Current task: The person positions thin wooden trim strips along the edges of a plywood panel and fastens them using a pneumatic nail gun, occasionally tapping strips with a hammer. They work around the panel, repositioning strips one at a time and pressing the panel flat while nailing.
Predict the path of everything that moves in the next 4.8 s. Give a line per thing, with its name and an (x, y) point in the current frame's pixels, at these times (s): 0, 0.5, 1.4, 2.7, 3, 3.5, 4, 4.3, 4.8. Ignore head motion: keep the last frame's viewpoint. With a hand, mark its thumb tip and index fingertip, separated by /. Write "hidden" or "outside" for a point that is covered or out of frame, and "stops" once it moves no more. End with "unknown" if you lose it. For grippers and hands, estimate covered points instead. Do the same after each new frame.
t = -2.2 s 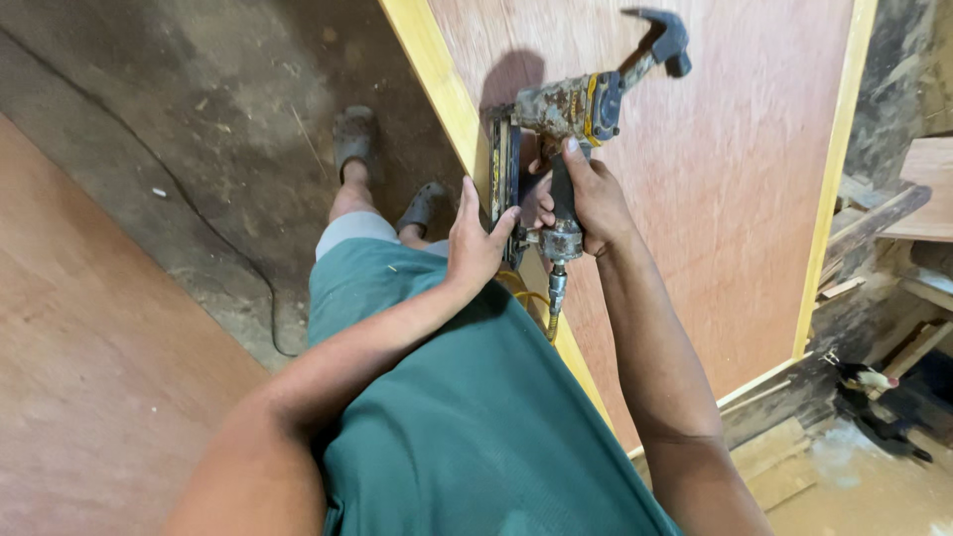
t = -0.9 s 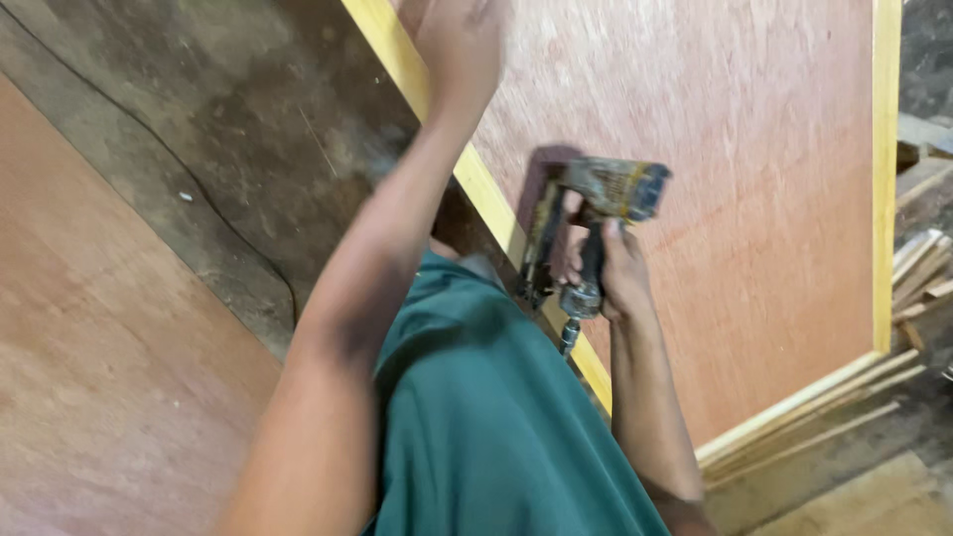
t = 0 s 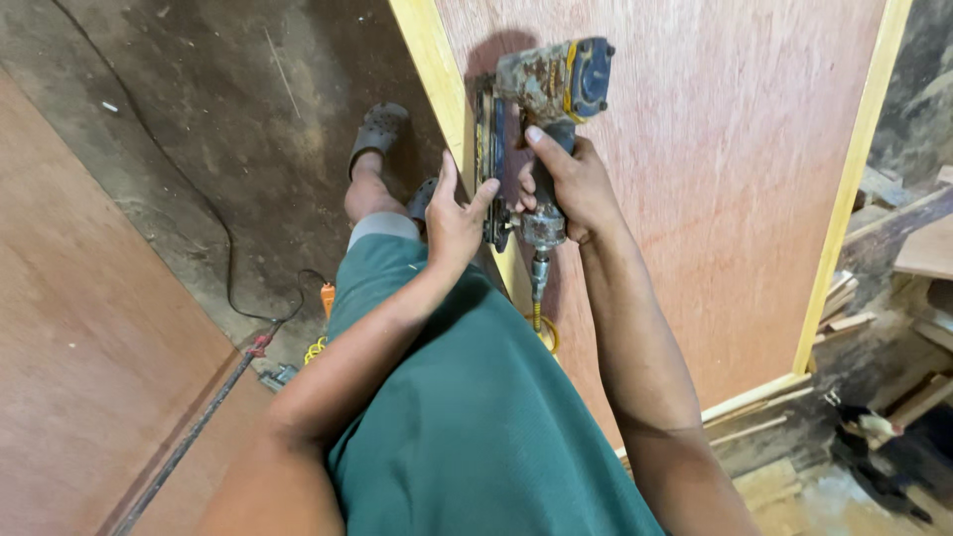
pneumatic nail gun: (542, 125) (556, 181) (580, 272) (599, 359) (599, 374) (601, 393) (608, 412) (609, 423) (611, 439)
left hand: (496, 185)/(445, 150) (512, 229)/(462, 191) (535, 307)/(496, 267) (559, 379)/(527, 339) (561, 393)/(533, 353) (565, 410)/(537, 369) (572, 428)/(544, 388) (574, 439)/(547, 399) (578, 453)/(554, 414)
right hand: (534, 132)/(524, 149) (553, 192)/(538, 203) (578, 287)/(563, 293) (601, 374)/(584, 370) (604, 389)/(587, 386) (607, 408)/(590, 404) (612, 428)/(596, 427) (614, 439)/(599, 436) (618, 456)/(603, 453)

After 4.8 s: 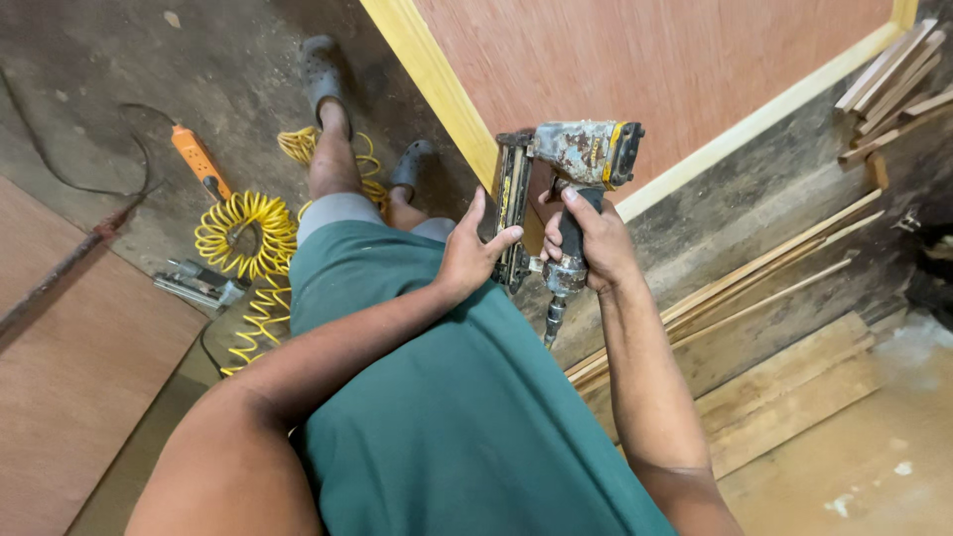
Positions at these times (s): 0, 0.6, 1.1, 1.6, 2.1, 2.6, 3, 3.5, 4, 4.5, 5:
pneumatic nail gun: (563, 185) (583, 228) (593, 286) (585, 394) (489, 488) outside outside outside outside outside outside
left hand: (519, 231)/(476, 185) (540, 267)/(503, 220) (548, 311)/(550, 264) (531, 368)/(572, 355) (496, 446)/(514, 443) (467, 512)/(475, 511) (453, 522)/(456, 514) outside outside outside outside
right hand: (569, 189)/(548, 202) (591, 239)/(569, 245) (603, 294)/(584, 286) (609, 407)/(597, 397) (494, 505)/(494, 486) outside outside outside outside outside outside

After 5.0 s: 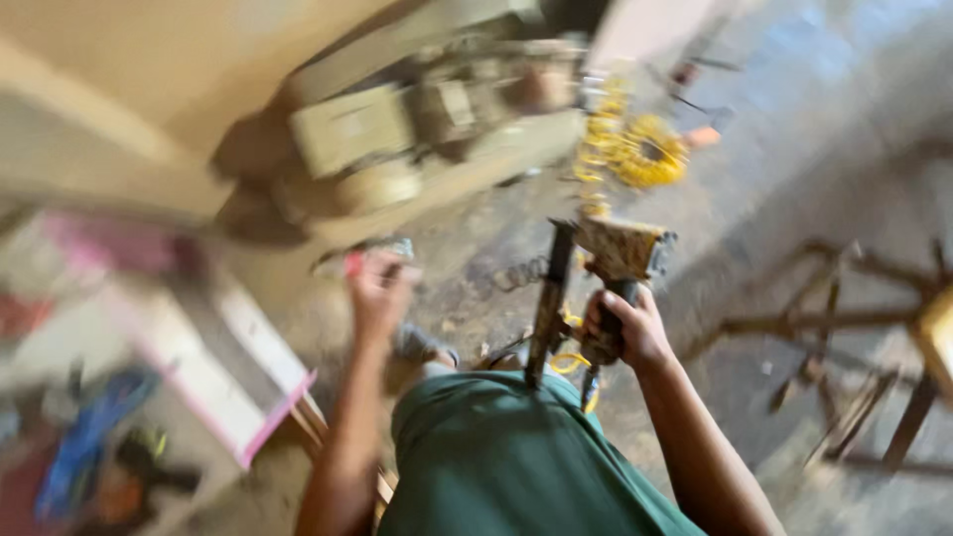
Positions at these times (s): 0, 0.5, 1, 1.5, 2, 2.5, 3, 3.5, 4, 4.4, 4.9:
pneumatic nail gun: (599, 277) (876, 370) (928, 412) (936, 425) outside outside outside outside outside outside (948, 359)
silver strip of nails: (399, 250) (862, 290) outside (941, 382) outside hidden hidden hidden hidden hidden hidden
left hand: (409, 274)/(403, 270) (832, 298)/(823, 292) (929, 369)/(915, 358) (925, 343)/(900, 339) (883, 296)/(882, 327) (937, 329)/(917, 340) outside/(946, 265) outside/(922, 280) (946, 324)/(904, 294) (928, 339)/(889, 306) (907, 354)/(870, 320)
right hand: (606, 294)/(598, 302) (887, 388)/(853, 338) (930, 425)/(920, 395) (950, 445)/(924, 419) outside outside outside outside outside outside outside/(943, 354)

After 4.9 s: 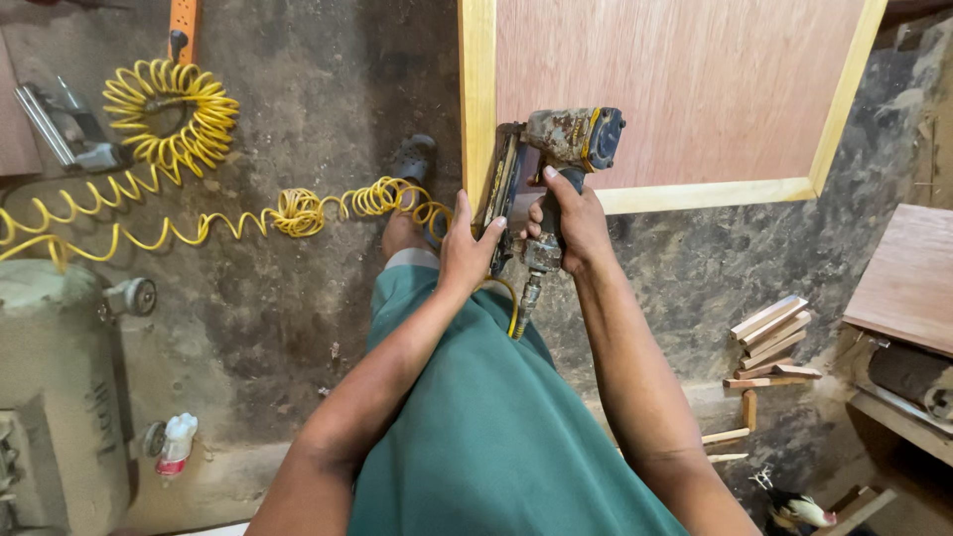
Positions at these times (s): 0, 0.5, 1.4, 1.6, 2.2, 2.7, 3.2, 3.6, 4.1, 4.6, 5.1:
pneumatic nail gun: (551, 170) (551, 205) (553, 228) (560, 185) (542, 127) (562, 153) (605, 155) (798, 130) (941, 62) outside outside
yellow coiled air hose: (283, 216) (283, 216) (283, 216) (283, 216) (283, 216) (283, 216) (283, 216) (426, 217) (417, 240) (661, 12) (734, 0)
left hand: (506, 213)/(458, 179) (509, 243)/(459, 209) (521, 269)/(513, 255) (522, 228)/(517, 225) (524, 175)/(531, 182) (555, 188)/(538, 187) (593, 198)/(582, 181) (662, 243)/(649, 215) (550, 243)/(534, 255) outside outside
right hand: (550, 169)/(532, 184) (550, 205)/(532, 220) (556, 232)/(543, 242) (566, 182)/(557, 198) (538, 129)/(533, 148) (562, 163)/(564, 176) (612, 175)/(608, 181) (793, 143)/(791, 146) (922, 61)/(916, 51) outside outside

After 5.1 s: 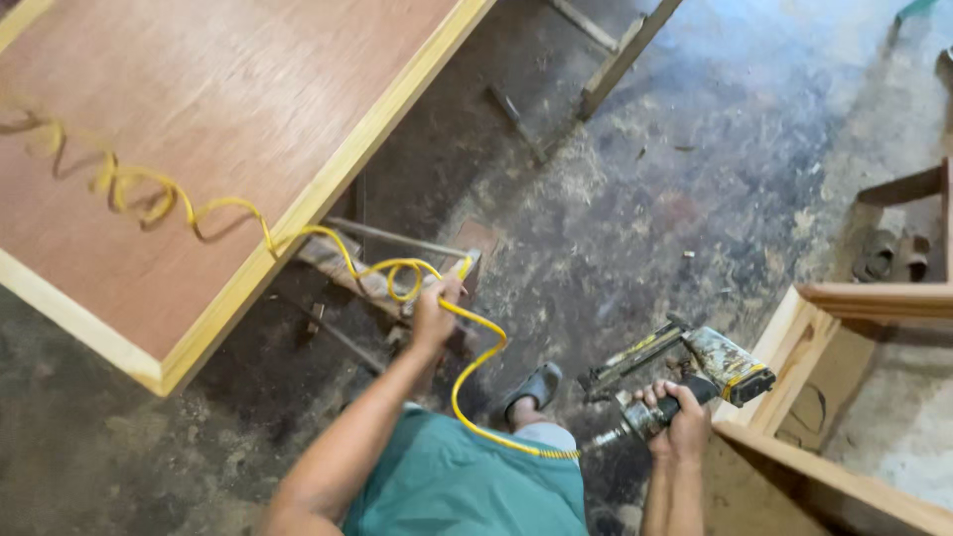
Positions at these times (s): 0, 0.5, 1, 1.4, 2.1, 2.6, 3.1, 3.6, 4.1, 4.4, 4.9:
pneumatic nail gun: (692, 375) (755, 208) outside outside outside (238, 53) (242, 60) (248, 65) (252, 73) stops
yellow coiled air hose: (268, 238) (244, 233) (285, 159) stops
left hand: (458, 281)/(461, 283) (434, 293)/(438, 263) (233, 204)/(202, 238) (250, 88)/(220, 114) outside (275, 56)/(266, 57) (279, 60)/(265, 61) (284, 64)/(270, 66) (291, 69)/(275, 73) stops
right hand: (671, 385)/(668, 380) (731, 228)/(726, 198) outside outside outside (517, 11)/outside (490, 30)/outside (491, 8)/outside (489, 44)/outside (493, 45)/outside (486, 51)/(476, 8)

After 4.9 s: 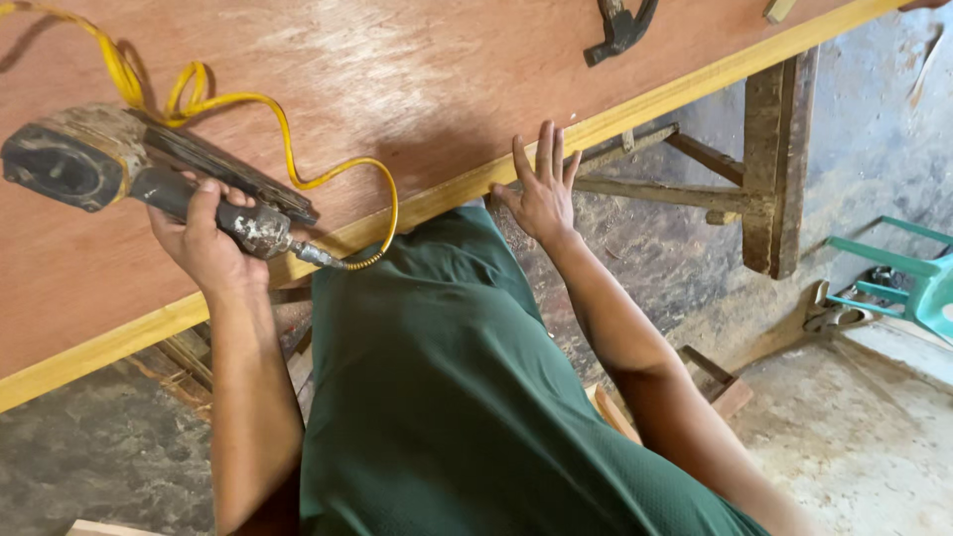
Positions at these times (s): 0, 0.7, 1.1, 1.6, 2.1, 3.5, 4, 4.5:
pneumatic nail gun: (146, 176) (111, 205) (84, 219) (101, 216) (116, 218) (68, 195) outside outside
left hand: (211, 182)/(184, 175) (178, 204)/(154, 200) (151, 219)/(123, 215) (167, 218)/(142, 213) (178, 219)/(151, 216) (137, 179)/(148, 183) (117, 234)/outside outside
right hand: (489, 198)/(513, 141) (444, 245)/(452, 179) (400, 261)/(400, 199) (452, 218)/(471, 165) (499, 201)/(517, 149) (487, 159)/(501, 125) outside outside

